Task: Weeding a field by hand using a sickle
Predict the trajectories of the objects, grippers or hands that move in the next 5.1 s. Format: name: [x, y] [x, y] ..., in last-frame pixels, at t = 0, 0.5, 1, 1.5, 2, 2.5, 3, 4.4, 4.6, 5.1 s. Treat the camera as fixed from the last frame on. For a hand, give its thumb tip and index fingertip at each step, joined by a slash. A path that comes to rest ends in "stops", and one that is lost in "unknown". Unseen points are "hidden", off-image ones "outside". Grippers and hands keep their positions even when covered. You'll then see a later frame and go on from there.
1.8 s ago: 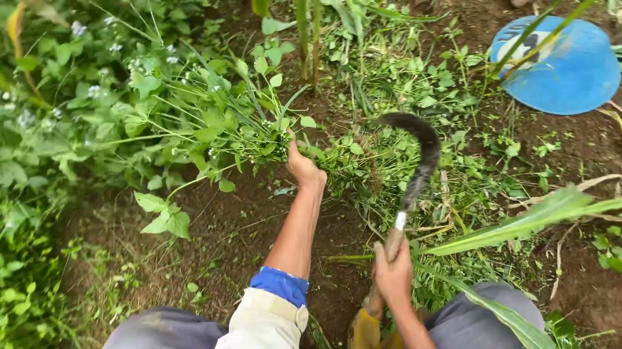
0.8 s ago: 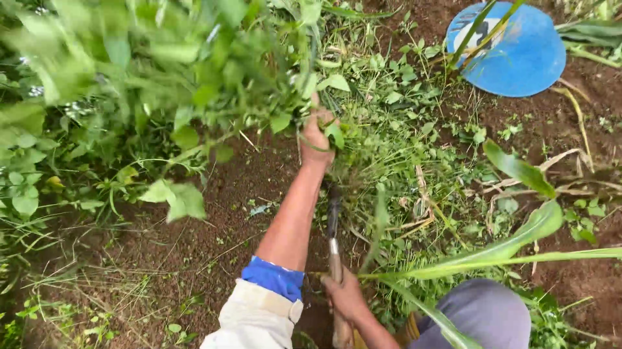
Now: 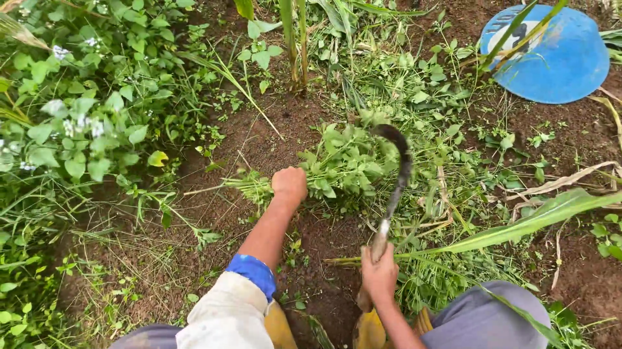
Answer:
sickle with wooden handle: [388, 218] [353, 221] [372, 224] [349, 226] [371, 223] [392, 225] [382, 232] [288, 305] [319, 293] [304, 287]
bunch of leafy weeds: [326, 170] [351, 164] [325, 162] [326, 189] [311, 161] [369, 177] stops
bunch of green corn stalks: [437, 251] [437, 251] [437, 251] [437, 251] [437, 251] [437, 251] [392, 230] [241, 209] [208, 222] [201, 234]
left hand: [297, 186]/[297, 186] [317, 173]/[313, 177] [315, 178]/[314, 180] [334, 172]/[328, 180] [316, 139]/[306, 145] [336, 218]/[346, 192] [343, 254]/[349, 251] [289, 229]/[287, 224] [263, 225]/[262, 219] [252, 246]/[252, 238]
right hand: [366, 248]/[371, 251] [349, 261]/[354, 252] [348, 257]/[355, 253] [343, 264]/[345, 257] [344, 254]/[349, 256] [356, 251]/[363, 252] [349, 263]/[355, 258] [280, 348]/outside [298, 322]/[304, 325] [284, 315]/[292, 322]

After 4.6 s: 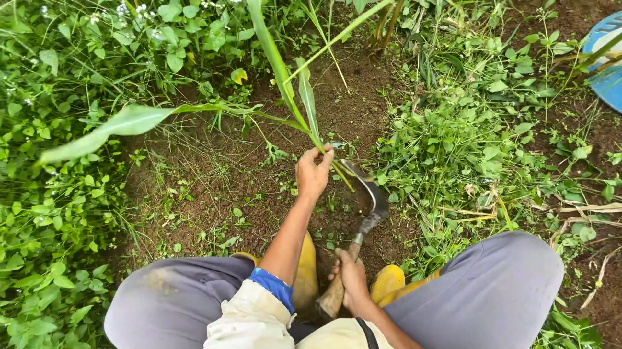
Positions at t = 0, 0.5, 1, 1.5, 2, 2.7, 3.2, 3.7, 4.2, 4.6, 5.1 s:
sickle with wooden handle: [363, 232] [353, 220] [340, 221] [340, 219] [346, 218] [330, 194] [312, 185] [256, 130] [348, 57] [376, 93] [377, 98]
bunch of green corn stalks: [303, 121] [294, 130] [302, 157] [288, 175] [314, 160] [292, 165] [232, 169] [140, 123] [249, 44] [284, 35] [293, 32]
left hand: [331, 153]/[330, 148] [316, 170]/[317, 164] [305, 189]/[306, 185] [309, 200]/[307, 194] [325, 193]/[322, 187] [314, 191]/[312, 185] [279, 186]/[277, 182] [221, 148]/[215, 141] [284, 93]/[283, 86] [307, 82]/[307, 77] [312, 75]/[310, 71]
right hand: [337, 251]/[341, 255] [329, 239]/[334, 247] [317, 238]/[320, 244] [323, 231]/[324, 231] [322, 230]/[328, 226] [356, 240]/[364, 226] [290, 253]/[303, 231] [244, 169]/[260, 160] [343, 88]/[349, 90] [363, 116]/[366, 115] [362, 120]/[367, 119]

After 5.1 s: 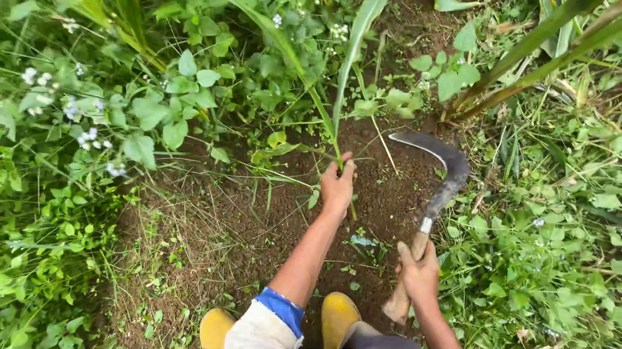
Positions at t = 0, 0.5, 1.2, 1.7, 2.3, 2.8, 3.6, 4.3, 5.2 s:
sickle with wooden handle: [429, 219] [415, 265] [388, 252] [368, 241] [328, 235] [255, 208] [194, 130] [189, 99] [175, 165]
bunch of green corn stalks: [332, 131] [342, 130] [322, 122] [233, 140] [44, 142] outside outside outside [85, 141]
long dry yellow corn leaf: hidden hidden hidden hidden hidden hidden outside outside [195, 30]
left hand: [349, 165]/[348, 154] [356, 155]/[363, 153] [340, 144]/[354, 151] [245, 179]/[256, 172] unknown
right hand: [401, 246]/[408, 242] [393, 301]/[403, 287] [369, 283]/[372, 269] [346, 270]/[355, 256] [317, 272]/[328, 267] [273, 240]/[270, 211] [199, 168]/[226, 150] [180, 145]/[202, 127] [185, 201]/[190, 176]

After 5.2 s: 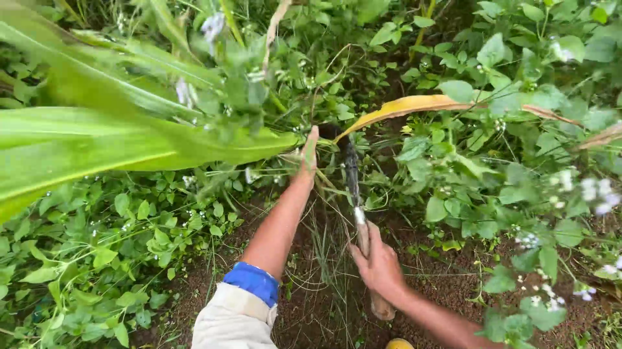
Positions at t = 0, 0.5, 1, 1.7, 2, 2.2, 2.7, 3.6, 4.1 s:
sickle with wooden handle: [358, 208] [399, 191] [398, 200] [406, 227] [387, 262] [394, 251] [379, 280] [360, 272] [339, 269]
bunch of green corn stalks: [258, 131] [255, 141] [258, 140] [241, 145] [246, 141] [245, 143] [251, 140] [182, 178] [93, 174]
long dry yellow corn leaf: [437, 103] [447, 104] [439, 131] [420, 139] [412, 127] [414, 144] [409, 141] [308, 180] [150, 119]
left hand: [301, 141]/[314, 127] [299, 140]/[314, 140] [314, 126]/[298, 132] [290, 151]/[281, 160] [295, 162]/[296, 159] [291, 159]/[288, 158] [284, 159]/[254, 162] [211, 204]/[203, 193] [118, 173]/[101, 174]
right hand: [353, 249]/[364, 225] [380, 213]/[389, 214] [379, 226]/[386, 227] [385, 266]/[395, 258] [374, 305]/[383, 289] [379, 289]/[389, 277] [370, 333]/[376, 318] [351, 310]/[352, 303] [343, 305]/[353, 285]

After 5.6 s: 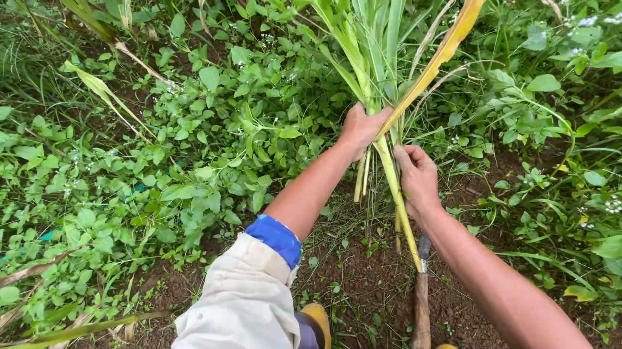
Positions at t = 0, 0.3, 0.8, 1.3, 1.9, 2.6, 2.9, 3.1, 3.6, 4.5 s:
bunch of green corn stalks: [372, 97] [375, 96] [361, 95] [352, 93] [373, 99] [391, 102] [412, 107] [427, 108] [435, 111] [403, 119]
long dry yellow corn leaf: [442, 53] [460, 60] [465, 68] [438, 51] [442, 43] [448, 43] [464, 43] [486, 46] [503, 52] [455, 50]
left hand: [390, 111]/[374, 111] [388, 114]/[375, 113] [370, 109]/[358, 109] [370, 96]/[345, 100] [384, 101]/[355, 107] [396, 111]/[385, 115] [405, 132]/[400, 133] [406, 164]/[410, 159] [412, 199]/[417, 196] [415, 156]/[407, 163]
right hand: [398, 145]/[397, 153] [400, 143]/[397, 148] [415, 153]/[405, 159] [375, 189]/[385, 185] [388, 170]/[387, 184] [398, 154]/[387, 169] [413, 152]/[409, 167] [416, 152]/[419, 161] [432, 160]/[428, 168] [422, 198]/[419, 185]

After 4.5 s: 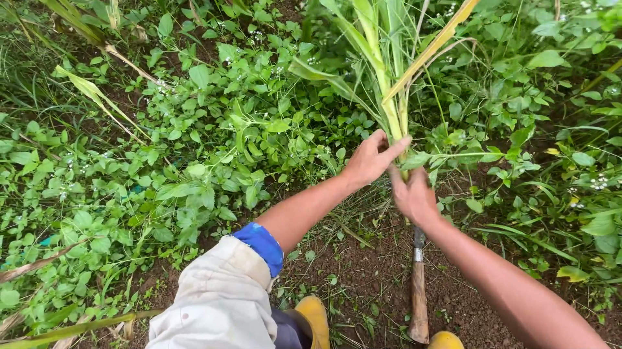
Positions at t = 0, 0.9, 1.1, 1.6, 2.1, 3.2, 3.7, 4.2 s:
bunch of green corn stalks: [394, 109] [367, 112] [367, 121] [379, 132] [376, 139] [333, 126] [324, 115] [353, 128]
long dry yellow corn leaf: [442, 37] [448, 45] [453, 47] [490, 78] [477, 62] [369, 240] [355, 237] [373, 248]
left hand: [406, 143]/[399, 151] [378, 145]/[359, 129] [373, 162]/[361, 145] [376, 186]/[373, 169] [370, 193]/[374, 173] [344, 161]/[335, 162] [335, 138]/[320, 136] [362, 153]/[344, 149]
right hand: [416, 186]/[414, 174] [381, 187]/[384, 191] [425, 159]/[419, 166] [382, 142]/[389, 155] [388, 161]/[384, 168] [399, 274]/[410, 277] [416, 257]/[429, 261] [375, 187]/[371, 180]

